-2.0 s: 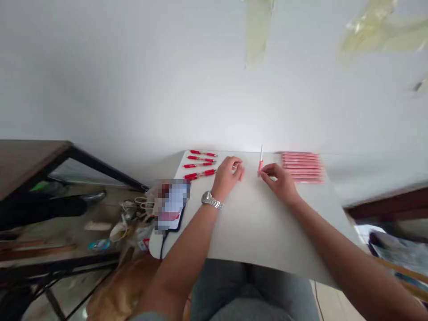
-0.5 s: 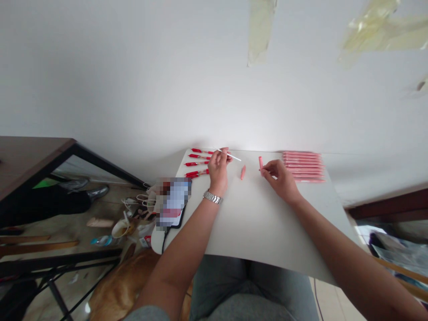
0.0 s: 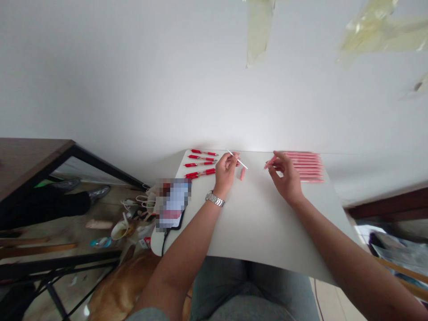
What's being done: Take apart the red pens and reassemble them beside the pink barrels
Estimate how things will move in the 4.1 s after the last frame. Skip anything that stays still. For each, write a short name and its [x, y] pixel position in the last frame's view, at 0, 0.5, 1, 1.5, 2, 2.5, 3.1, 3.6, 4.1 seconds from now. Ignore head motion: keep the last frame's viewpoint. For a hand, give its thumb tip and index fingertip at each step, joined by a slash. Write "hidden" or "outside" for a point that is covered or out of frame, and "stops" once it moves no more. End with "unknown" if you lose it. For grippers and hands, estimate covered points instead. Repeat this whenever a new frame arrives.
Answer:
pink pen barrel: [270, 162] [266, 165] [260, 165] [255, 169] [255, 169] [255, 168] [261, 163] stops
white pen refill: [238, 160] [240, 161] [239, 159] [240, 159] [245, 160] [247, 160] [255, 153] stops
pink pen tip section: [242, 173] [242, 173] [242, 173] [242, 173] [242, 173] [242, 173] [242, 173] [244, 173] [256, 177]
left hand: [238, 155]/[239, 157] [240, 156]/[240, 157] [235, 154]/[235, 153] [235, 154]/[235, 152] [249, 163]/[246, 163] [251, 164]/[250, 164] [239, 168]/[242, 165] [239, 174]/[244, 170] [242, 172]/[245, 170]
right hand: [270, 168]/[274, 154] [266, 170]/[270, 155] [262, 174]/[263, 161] [262, 176]/[258, 172] [261, 175]/[257, 171] [262, 175]/[258, 171] [265, 170]/[264, 166] stops

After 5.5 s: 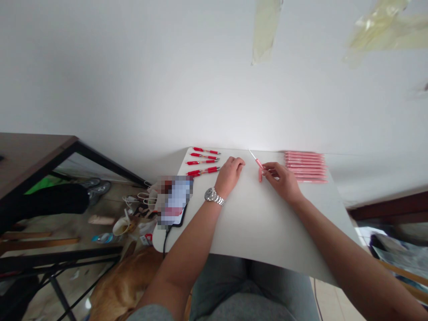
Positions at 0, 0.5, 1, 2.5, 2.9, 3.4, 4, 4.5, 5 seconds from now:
white pen refill: [253, 155] [250, 159] [246, 161] [248, 160] [255, 153] [258, 151] [255, 152] [248, 162] [248, 162]
pink pen tip section: [260, 176] [260, 176] [260, 176] [260, 176] [260, 176] [260, 175] [246, 160] [235, 154] [235, 153]
left hand: [241, 166]/[245, 166] [240, 155]/[237, 155] [240, 154]/[237, 153] [245, 158]/[243, 155] [252, 165]/[253, 163] [264, 179]/[263, 177] [249, 162]/[246, 157] [235, 151]/[231, 150] [234, 150]/[230, 148]

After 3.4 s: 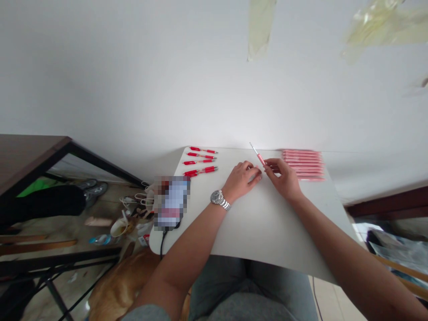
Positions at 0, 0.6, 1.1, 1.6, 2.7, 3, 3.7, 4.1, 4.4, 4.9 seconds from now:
pink pen barrel: [261, 160] [260, 161] [253, 168] [253, 169] [254, 166] stops
white pen refill: [255, 150] [253, 151] [245, 161] [245, 161] hidden hidden hidden hidden hidden hidden
pink pen tip section: [257, 175] [243, 159] [232, 153] [230, 153] [242, 156] [243, 157] [244, 157] [238, 153] stops
left hand: [262, 178]/[261, 175] [247, 161]/[244, 156] [232, 150]/[228, 149] [231, 150]/[227, 147] [245, 157]/[243, 156] [246, 158]/[243, 158] [247, 158]/[248, 154] [241, 154]/[241, 150] stops
right hand: [265, 167]/[265, 163] [264, 169]/[264, 165] [259, 174]/[258, 170] [259, 175]/[257, 171] [261, 173]/[258, 169] [262, 172]/[258, 169] [264, 169]/[258, 167] [262, 171]/[262, 162] [264, 168]/[264, 167] [264, 169]/[264, 162]

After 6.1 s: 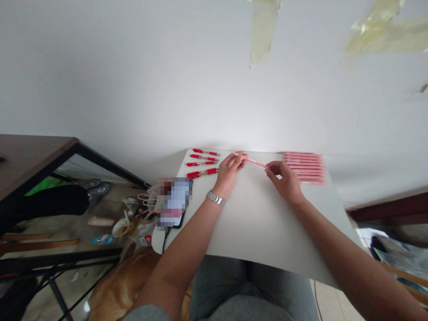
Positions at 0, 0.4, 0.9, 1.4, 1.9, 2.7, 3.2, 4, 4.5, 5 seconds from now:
pink pen barrel: [259, 164] [261, 165] [262, 165] [261, 165] [261, 165] [261, 165] [259, 166] [280, 159] [271, 166] [277, 159]
pink pen tip section: [241, 156] [244, 156] [242, 156] [243, 157] [245, 158] [244, 158] [244, 158] [260, 166] [266, 179] [271, 155]
left hand: [243, 156]/[243, 154] [245, 158]/[247, 154] [244, 157]/[244, 156] [245, 157]/[245, 157] [243, 156]/[247, 155] [242, 155]/[245, 155] [240, 155]/[244, 154] [257, 168]/[253, 167] [257, 167]/[256, 166] [258, 171]/[258, 172]
right hand: [266, 170]/[268, 167] [273, 167]/[268, 170] [267, 169]/[268, 167] [264, 172]/[267, 167] [268, 169]/[267, 171] [268, 169]/[268, 172] [267, 170]/[265, 174] [282, 163]/[280, 164] [274, 167]/[273, 165] [278, 160]/[274, 158]

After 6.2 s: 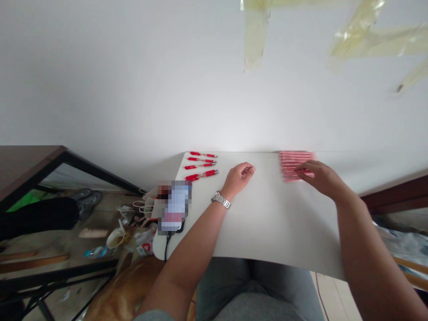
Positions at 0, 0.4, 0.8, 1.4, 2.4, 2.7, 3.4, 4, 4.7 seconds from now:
right hand: [299, 173]/[295, 171] [298, 172]/[295, 172] [298, 178]/[297, 173] [298, 178]/[296, 177] [297, 179]/[296, 179] [294, 179]/[295, 179] [295, 178]/[297, 178] [257, 181]/[267, 187] [252, 179]/[258, 182]

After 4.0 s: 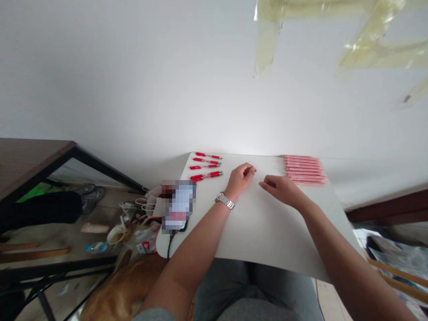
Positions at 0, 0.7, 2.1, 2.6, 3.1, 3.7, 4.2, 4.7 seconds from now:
red pen: [209, 156] [209, 156] [209, 155] [213, 150] [247, 159] [255, 168] [256, 166] [259, 170]
left hand: [255, 169]/[256, 173] [255, 169]/[256, 173] [211, 157]/[214, 158] [216, 152]/[218, 153] [248, 152]/[245, 153] [253, 162]/[251, 162] [254, 161]/[252, 161] [245, 157]/[249, 157]
right hand: [261, 184]/[271, 191] [256, 182]/[261, 185] [254, 181]/[261, 186] [255, 181]/[260, 185] [255, 182]/[261, 185] [261, 174]/[263, 182] [259, 176]/[259, 180] [259, 176]/[259, 176]

